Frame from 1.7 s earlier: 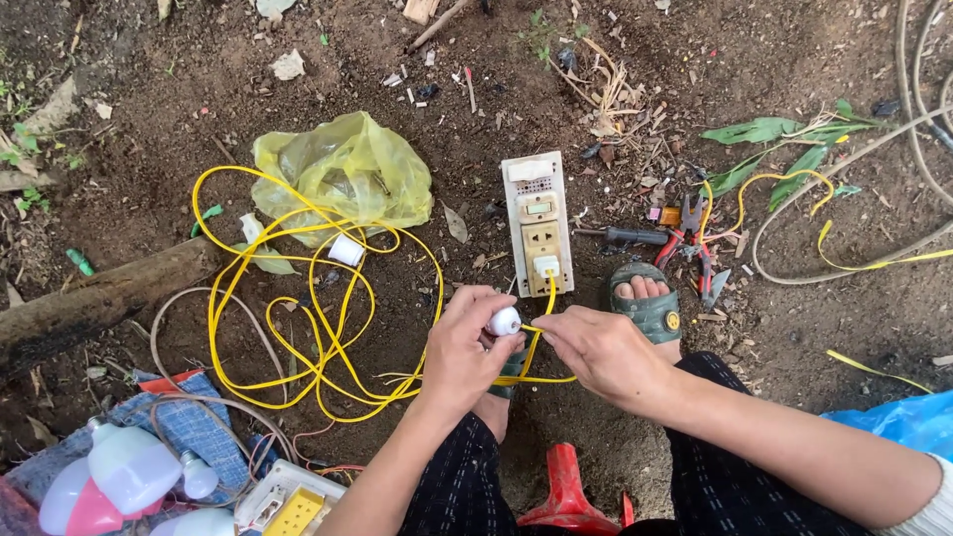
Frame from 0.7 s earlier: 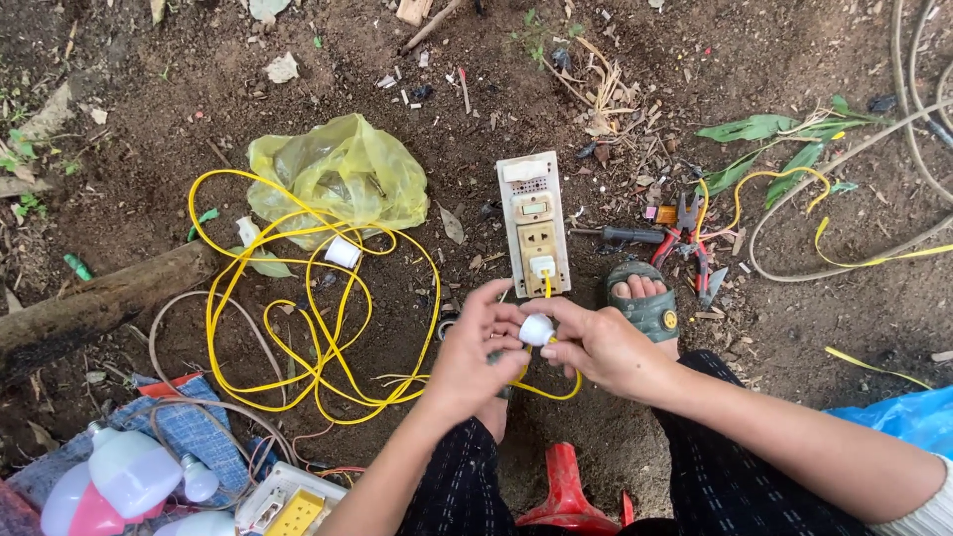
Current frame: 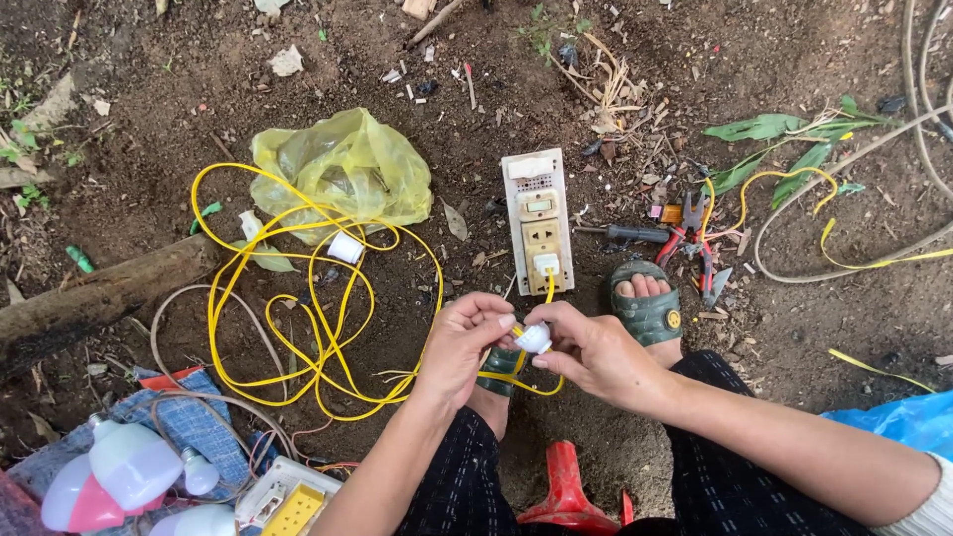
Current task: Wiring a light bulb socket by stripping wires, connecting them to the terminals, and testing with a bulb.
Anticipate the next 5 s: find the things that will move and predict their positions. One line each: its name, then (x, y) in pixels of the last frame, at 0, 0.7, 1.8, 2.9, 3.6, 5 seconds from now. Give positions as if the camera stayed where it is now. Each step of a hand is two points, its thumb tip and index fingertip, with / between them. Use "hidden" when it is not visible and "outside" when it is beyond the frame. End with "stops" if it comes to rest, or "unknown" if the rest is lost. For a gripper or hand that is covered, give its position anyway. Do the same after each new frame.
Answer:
small white socket cap: (535, 338) (532, 377) stops
white bulb socket body: (345, 247) (345, 247) (355, 250) (494, 331) (509, 335) (521, 351)
long yellow electrical wire: (554, 389) (527, 340) (531, 339) (526, 346) (560, 370) (560, 367)
left hand: (512, 320)/(510, 308) (510, 319)/(505, 297) (354, 261)/(350, 242) (477, 334)/(502, 309) (518, 356)/(519, 320) (511, 350)/(524, 330)
right hand: (539, 361)/(526, 322) (537, 330)/(532, 333) (538, 331)/(535, 336) (534, 345)/(531, 347) (539, 345)/(534, 342) (541, 344)/(527, 317)

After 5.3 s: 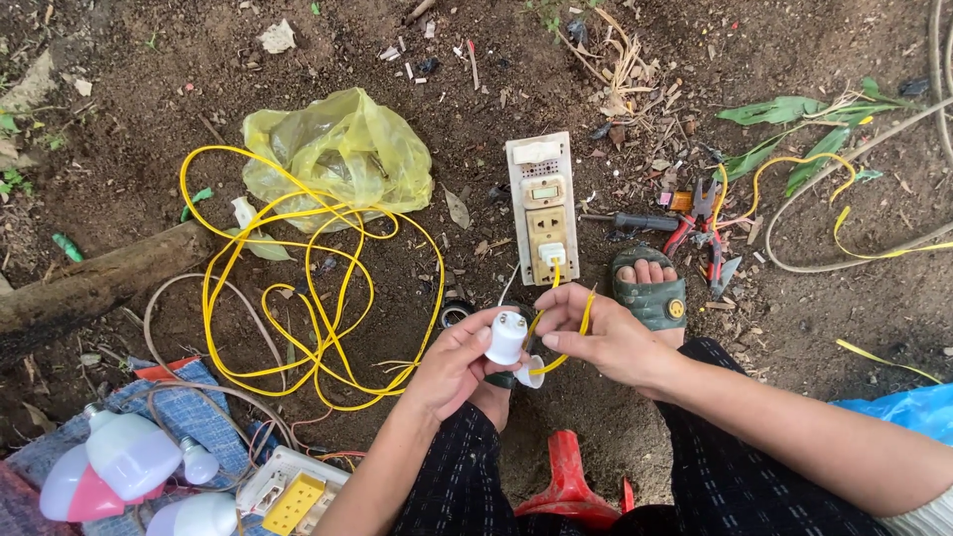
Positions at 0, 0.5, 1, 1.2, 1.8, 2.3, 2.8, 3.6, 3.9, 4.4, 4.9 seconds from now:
small white socket cap: (530, 372) (512, 380) (520, 373) (521, 371) (525, 367) stops
long yellow electrical wire: (560, 360) (553, 356) (561, 360) (563, 370) (557, 373) (559, 375) (560, 378) (560, 380) (521, 361) stops
left hand: (489, 331)/(511, 311) (485, 331)/(512, 309) (490, 331)/(515, 307) (489, 331)/(515, 306) (493, 339)/(513, 309) (499, 344)/(510, 308) stops
right hand: (547, 342)/(535, 309) (555, 325)/(540, 312) (547, 317)/(542, 322) (545, 329)/(547, 328) (546, 343)/(543, 338) (548, 346)/(542, 344) (547, 346)/(543, 346) (542, 337)/(538, 344) (537, 355)/(538, 372) (538, 357)/(544, 376) (539, 360)/(545, 379)

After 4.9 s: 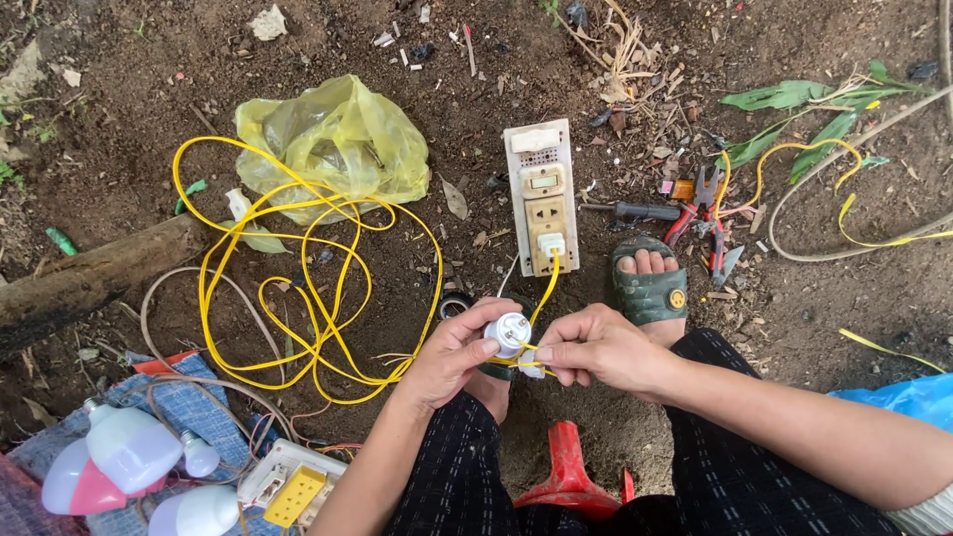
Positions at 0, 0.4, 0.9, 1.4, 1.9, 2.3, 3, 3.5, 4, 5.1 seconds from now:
long yellow electrical wire: (524, 360) (525, 363) (525, 363) (525, 365) (526, 365) (530, 362) (557, 378) (554, 363) (551, 364) (543, 348)
black-handled screwdriver: (634, 210) (634, 210) (634, 210) (634, 210) (634, 210) (634, 210) (634, 210) (634, 210) (625, 205) (578, 303)
left hand: (500, 342)/(517, 307) (498, 343)/(518, 309) (500, 345)/(519, 311) (499, 346)/(519, 314) (499, 347)/(520, 315) (503, 348)/(522, 316) (525, 349)/(536, 310) (516, 345)/(525, 311) (522, 353)/(528, 316) (512, 343)/(519, 310)
right hand: (542, 355)/(548, 375) (544, 357)/(548, 375) (543, 359)/(548, 377) (546, 362)/(554, 381) (544, 361)/(554, 380) (544, 358)/(551, 377) (539, 354)/(540, 372) (622, 234)/(622, 219) (651, 222)/(668, 204) (623, 329)/(618, 306)

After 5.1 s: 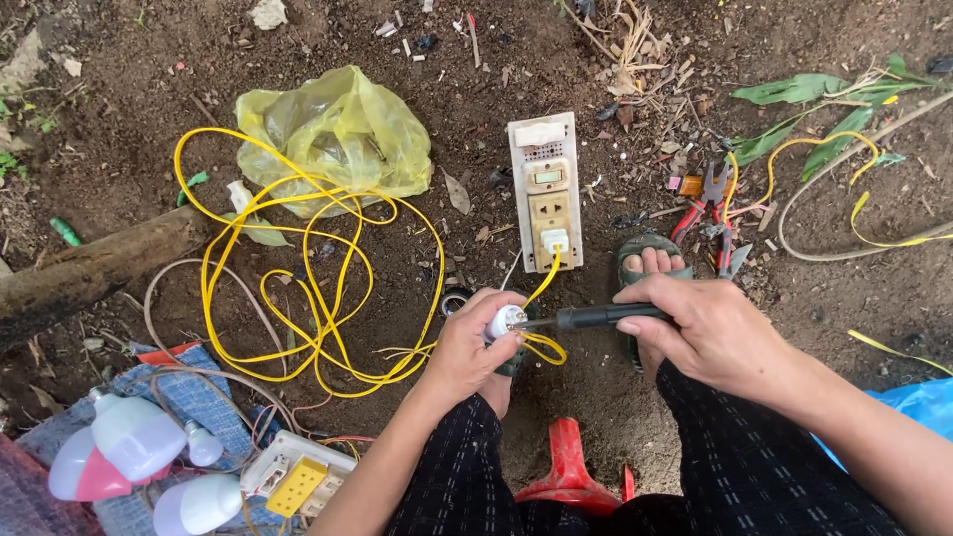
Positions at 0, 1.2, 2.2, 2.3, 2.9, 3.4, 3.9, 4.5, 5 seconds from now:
black-handled screwdriver: (593, 316) (540, 320) (532, 325) (531, 325) (538, 333) (546, 334) (515, 332) (524, 346) (519, 343)
right hand: (631, 329)/(625, 306) (617, 335)/(625, 307) (619, 345)/(615, 314) (618, 348)/(610, 309) (617, 338)/(611, 315) (618, 343)/(612, 325) (607, 342)/(585, 320) (596, 349)/(580, 325) (595, 351)/(579, 324)

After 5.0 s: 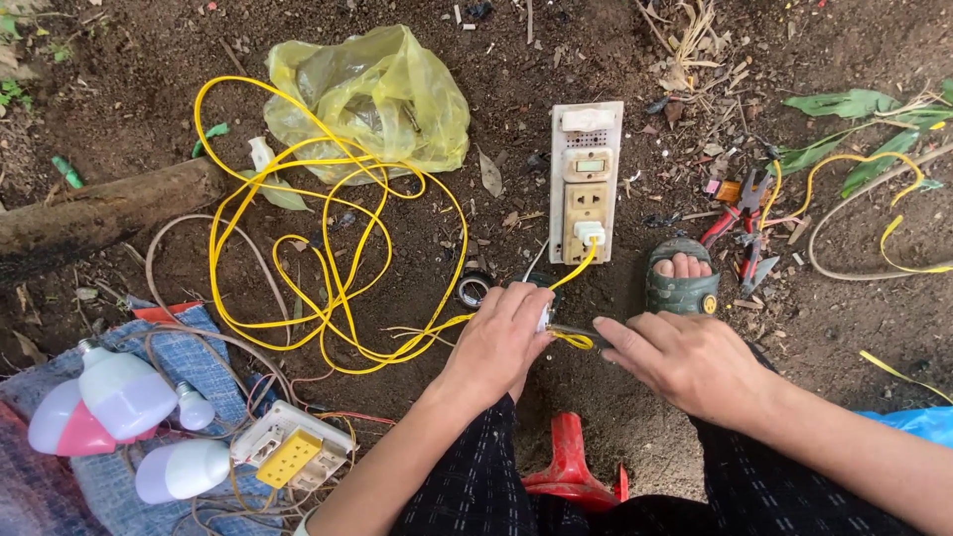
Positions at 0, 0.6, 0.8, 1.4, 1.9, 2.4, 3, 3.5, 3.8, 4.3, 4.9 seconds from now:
long yellow electrical wire: (575, 339) (571, 338) (572, 336) (569, 333) (568, 334) (569, 335) (572, 337) (544, 278) (547, 272) (569, 370) (596, 341)
black-handled screwdriver: (600, 338) (616, 356) (617, 358) (618, 319) (617, 323) (616, 328) (612, 316) (587, 342) (617, 316) (623, 362) (646, 307)
left hand: (552, 334)/(550, 291) (557, 334)/(561, 294) (554, 334)/(561, 294) (556, 333)/(548, 294) (555, 330)/(550, 298) (555, 330)/(554, 301) (559, 340)/(552, 304) (560, 340)/(554, 305) (578, 335)/(581, 327) (581, 346)/(574, 356) (582, 349)/(571, 351)
right hand: (616, 349)/(600, 321) (620, 342)/(596, 352) (622, 341)/(596, 353) (627, 330)/(610, 306) (626, 334)/(609, 311) (622, 339)/(610, 317) (619, 329)/(618, 301) (580, 346)/(565, 335) (600, 336)/(589, 333) (610, 334)/(601, 330) (621, 338)/(623, 345)

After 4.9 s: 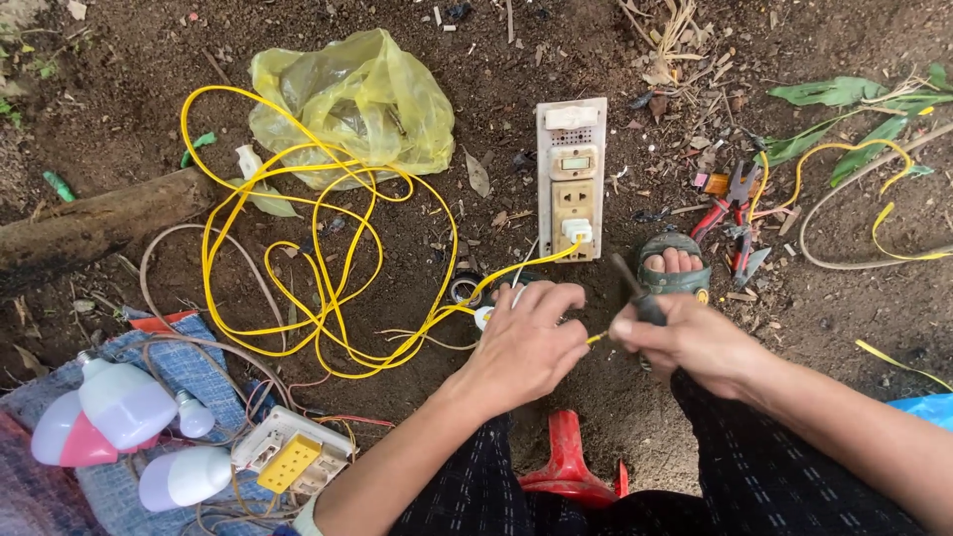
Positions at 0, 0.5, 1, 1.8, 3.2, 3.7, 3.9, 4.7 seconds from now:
small white socket cap: (484, 317) (483, 316) (483, 307) (482, 309) hidden hidden hidden (548, 281)
long yellow electrical wire: (594, 338) (591, 344) (598, 352) (590, 336) (574, 317) (567, 301) (568, 312) (556, 308)
black-handled screwdriver: (643, 302) (616, 376) (634, 318) (629, 327) (622, 290) (636, 285) (625, 292) (595, 303)
left hand: (579, 347)/(569, 350) (582, 349)/(572, 349) (586, 354)/(574, 353) (579, 346)/(572, 344) (544, 322)/(549, 264) (542, 313)/(548, 269) (547, 312)/(541, 271) (557, 314)/(536, 283)
right hand: (620, 335)/(621, 342) (608, 355)/(623, 343) (613, 347)/(619, 367) (613, 334)/(603, 332) (586, 304)/(573, 300) (580, 303)/(582, 296) (581, 308)/(574, 303) (579, 309)/(564, 301)

